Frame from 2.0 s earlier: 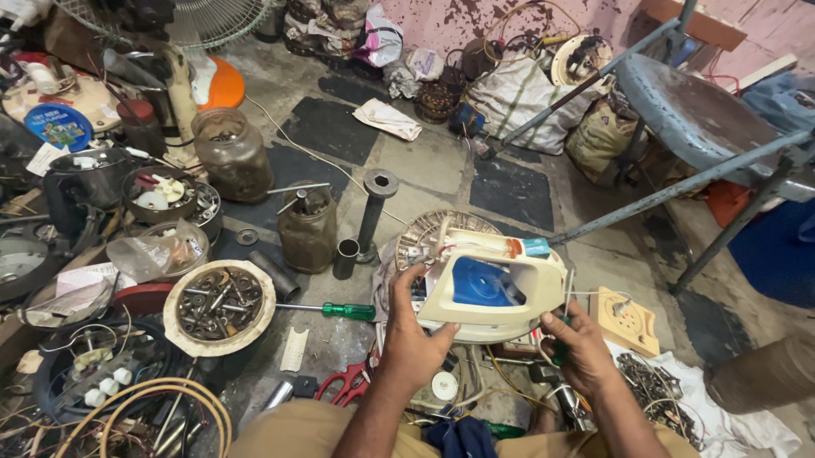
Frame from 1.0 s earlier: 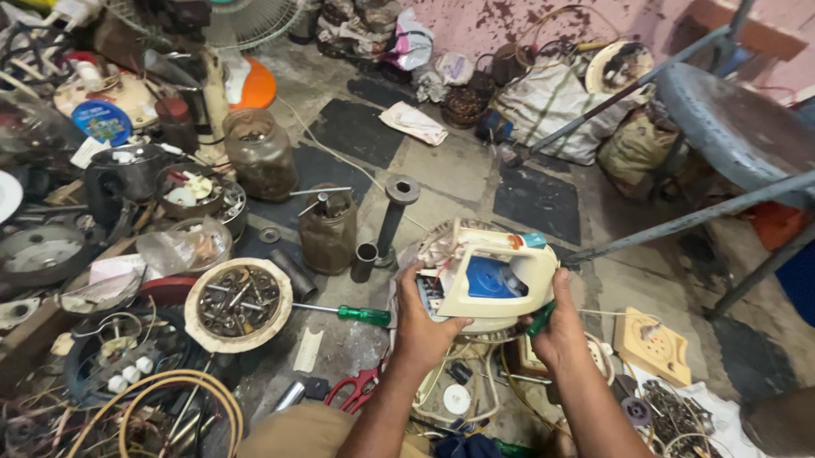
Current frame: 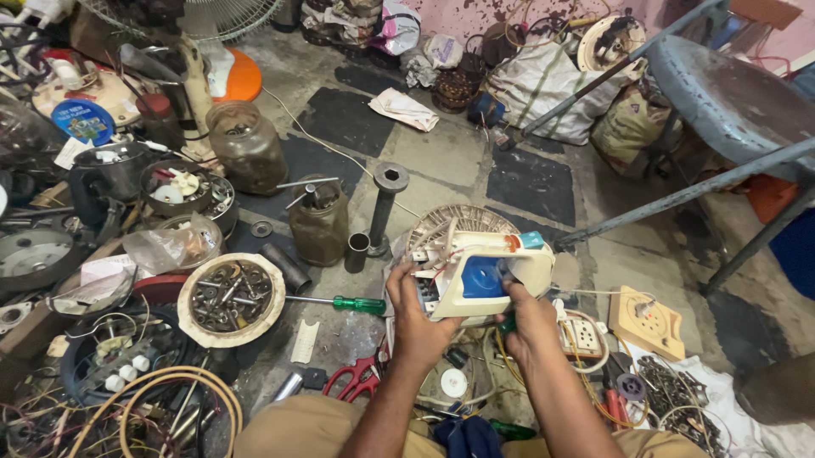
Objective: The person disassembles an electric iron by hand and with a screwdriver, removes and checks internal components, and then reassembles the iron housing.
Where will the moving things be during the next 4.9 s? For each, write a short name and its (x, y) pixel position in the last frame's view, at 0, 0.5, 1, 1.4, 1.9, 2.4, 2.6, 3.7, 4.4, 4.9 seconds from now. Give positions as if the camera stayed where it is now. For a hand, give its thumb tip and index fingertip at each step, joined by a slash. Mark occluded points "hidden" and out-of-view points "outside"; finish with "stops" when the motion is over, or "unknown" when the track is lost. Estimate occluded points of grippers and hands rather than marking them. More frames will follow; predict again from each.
cream and blue electric iron: (484, 277) (479, 286) (472, 288) (480, 288) (494, 295) stops
small green-handled screwdriver: (509, 323) (504, 327) (510, 335) (518, 334) (527, 332) (528, 336) stops
left hand: (464, 312)/(416, 265) (453, 320)/(418, 266) (453, 319)/(416, 265) (458, 319)/(428, 274) (431, 297)/(439, 295) (434, 303)/(441, 296) (432, 305)/(441, 298) (415, 300)/(422, 286) (423, 298)/(433, 299) (428, 297)/(431, 298)
right hand: (508, 280)/(509, 276) (505, 289)/(504, 283) (506, 297)/(511, 289) (517, 293)/(518, 292) (532, 297)/(525, 300) (530, 299)/(524, 303) (529, 300)/(524, 303) (531, 295)/(524, 299) (523, 299)/(517, 301) (522, 299)/(516, 301)

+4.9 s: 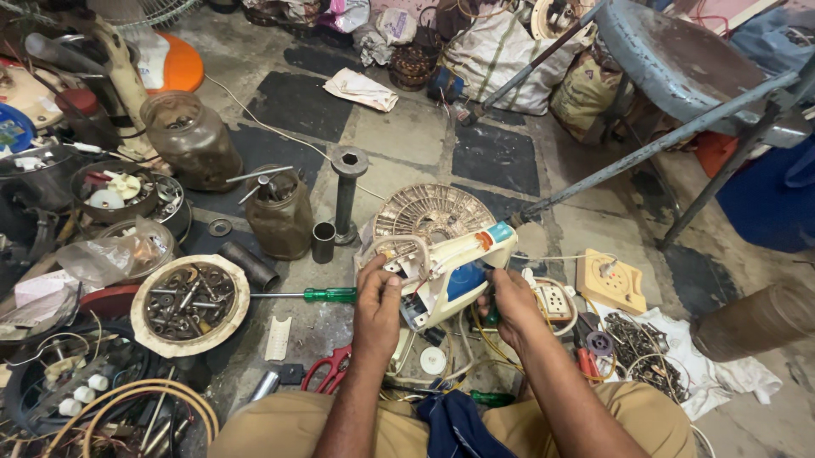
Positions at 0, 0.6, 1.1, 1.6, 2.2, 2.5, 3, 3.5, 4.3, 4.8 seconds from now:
cream and blue electric iron: (456, 274) (456, 274) (454, 273) (451, 270) (469, 262) (468, 262) (461, 276) (455, 294) (455, 293) (452, 269)
small green-handled screwdriver: (493, 309) (493, 309) (490, 308) (492, 303) (524, 288) (523, 284) (526, 278) (530, 269) (538, 257) (545, 237)
left hand: (395, 280)/(398, 281) (416, 292)/(415, 280) (415, 290)/(412, 281) (410, 296)/(404, 286) (414, 301)/(400, 252) (415, 306)/(402, 253) (353, 293)/(357, 299) (391, 282)/(404, 269) (407, 286)/(434, 276) (383, 278)/(421, 260)
right hand: (490, 272)/(485, 275) (493, 271)/(486, 271) (490, 273)/(486, 270) (492, 271)/(499, 253) (506, 274)/(538, 248) (508, 274)/(534, 248) (503, 275)/(536, 233) (501, 277)/(523, 218) (522, 260)/(521, 238) (495, 247)/(501, 214)

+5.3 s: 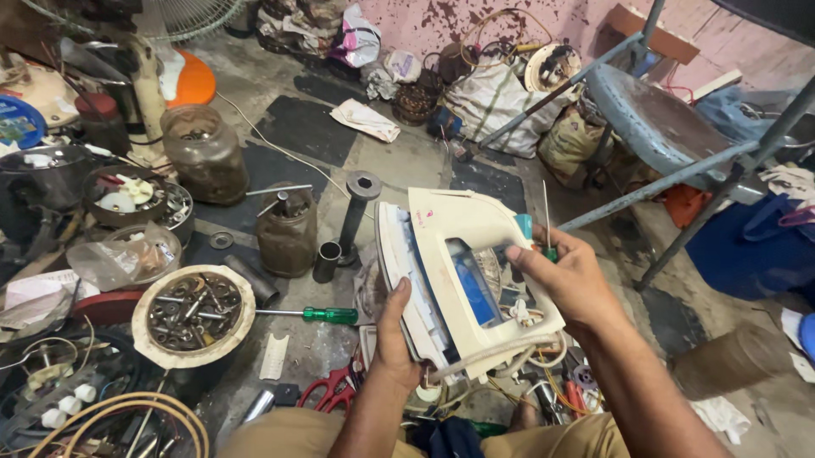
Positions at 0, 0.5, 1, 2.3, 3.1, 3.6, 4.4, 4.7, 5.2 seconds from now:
cream and blue electric iron: (461, 282) (457, 284) (460, 284) (423, 280) (452, 293) (484, 294) (478, 295) (480, 287) (475, 286)
small green-handled screwdriver: (550, 248) (529, 231) (537, 250) (515, 322) (533, 271) (559, 267) (563, 269) (537, 324) (534, 321)
left hand: (401, 282)/(434, 267) (398, 285)/(436, 275) (399, 286)/(438, 272) (377, 288)/(408, 272) (404, 301)/(431, 288) (475, 321)/(434, 258) (457, 318)/(432, 258) (493, 335)/(417, 261) (479, 328)/(411, 260)
right hand: (512, 254)/(517, 232) (492, 232)/(492, 220) (522, 260)/(501, 220) (488, 323)/(488, 322) (498, 278)/(497, 255) (538, 286)/(531, 266) (541, 290)/(531, 269) (526, 290)/(515, 278) (524, 292)/(513, 281)

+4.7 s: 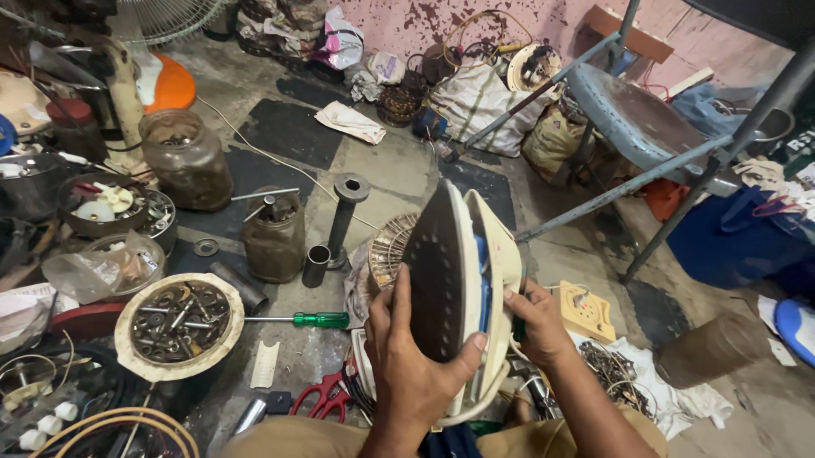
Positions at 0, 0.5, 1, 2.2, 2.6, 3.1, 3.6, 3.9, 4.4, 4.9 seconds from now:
cream and blue electric iron: (461, 293) (455, 292) (420, 303) (406, 297) (394, 309) (383, 317) (424, 310) (506, 307) (558, 341) (545, 343)
small green-handled screwdriver: (518, 326) (515, 324) (504, 319) (489, 266) (494, 307) (503, 349) outside outside (531, 454) (558, 446)
left hand: (474, 341)/(396, 270) (460, 335)/(389, 269) (387, 303)/(388, 273) (323, 298)/(363, 277) (301, 312)/(356, 278) (297, 316)/(350, 275) (341, 305)/(372, 295) (466, 304)/(461, 276) (613, 409)/(577, 290) (593, 385)/(547, 293)
right hand: (507, 293)/(496, 280) (504, 295)/(493, 284) (481, 292)/(473, 284) (446, 279)/(462, 239) (448, 320)/(462, 250) (503, 309)/(478, 292) (490, 450)/(489, 428) (560, 400)/(520, 378) (562, 370)/(517, 351) (545, 372)/(511, 368)

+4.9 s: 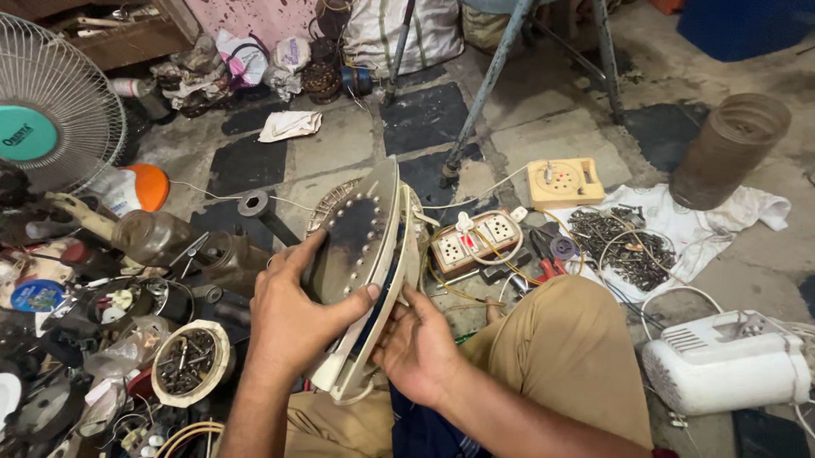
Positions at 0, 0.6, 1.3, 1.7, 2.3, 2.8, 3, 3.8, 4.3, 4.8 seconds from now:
cream and blue electric iron: (363, 270) (375, 281) (382, 295) (379, 297) (293, 320) (245, 369) (205, 390) (254, 381) (231, 383) (201, 395)
small white plastic piece: hidden (407, 313) (415, 324) (439, 321) (470, 317) (490, 314) (490, 310) (461, 324) (437, 331) (436, 326)
left hand: (373, 297)/(317, 234) (388, 314)/(337, 244) (399, 325)/(349, 261) (385, 315)/(338, 259) (202, 356)/(247, 302) (176, 394)/(213, 350) (145, 416)/(213, 350) (167, 407)/(210, 363) (160, 403)/(205, 358) (150, 392)/(229, 346)
right hand: (406, 286)/(370, 296) (407, 298)/(374, 300) (413, 309)/(377, 313) (406, 322)/(389, 318) (475, 318)/(465, 317) (496, 308)/(482, 305) (495, 302)/(483, 301) (465, 317)/(458, 316) (444, 333)/(436, 325) (444, 328)/(436, 320)

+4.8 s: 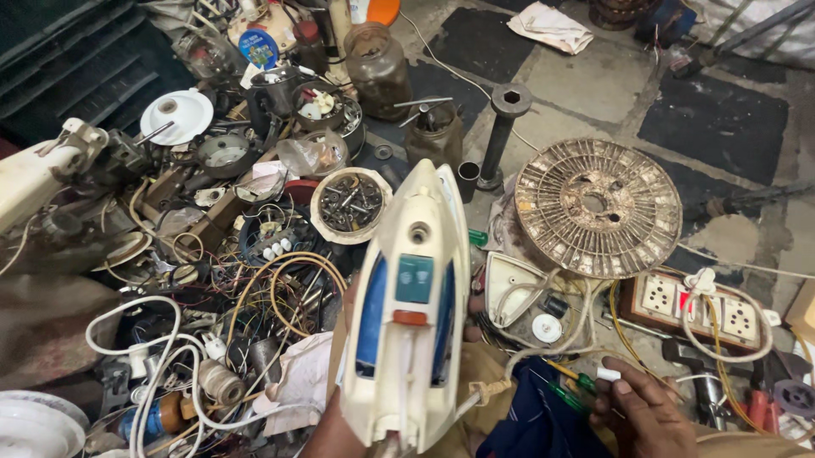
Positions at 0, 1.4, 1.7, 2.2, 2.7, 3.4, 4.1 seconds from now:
cream and blue electric iron: (407, 305) (502, 323) (501, 322) (499, 330) (365, 333) (349, 379) (375, 390)
left hand: (365, 266)/(456, 274) (422, 346)/(434, 274) (411, 370)/(424, 276) (407, 390)/(423, 274) (282, 331)/(316, 298) (279, 385)/(257, 308) (313, 378)/(302, 350)
right hand: (621, 386)/(611, 367) (554, 357)/(544, 341) (558, 356)/(547, 329) (566, 361)/(549, 329) (422, 353)/(432, 312) (385, 390)/(386, 323) (588, 359)/(575, 353)

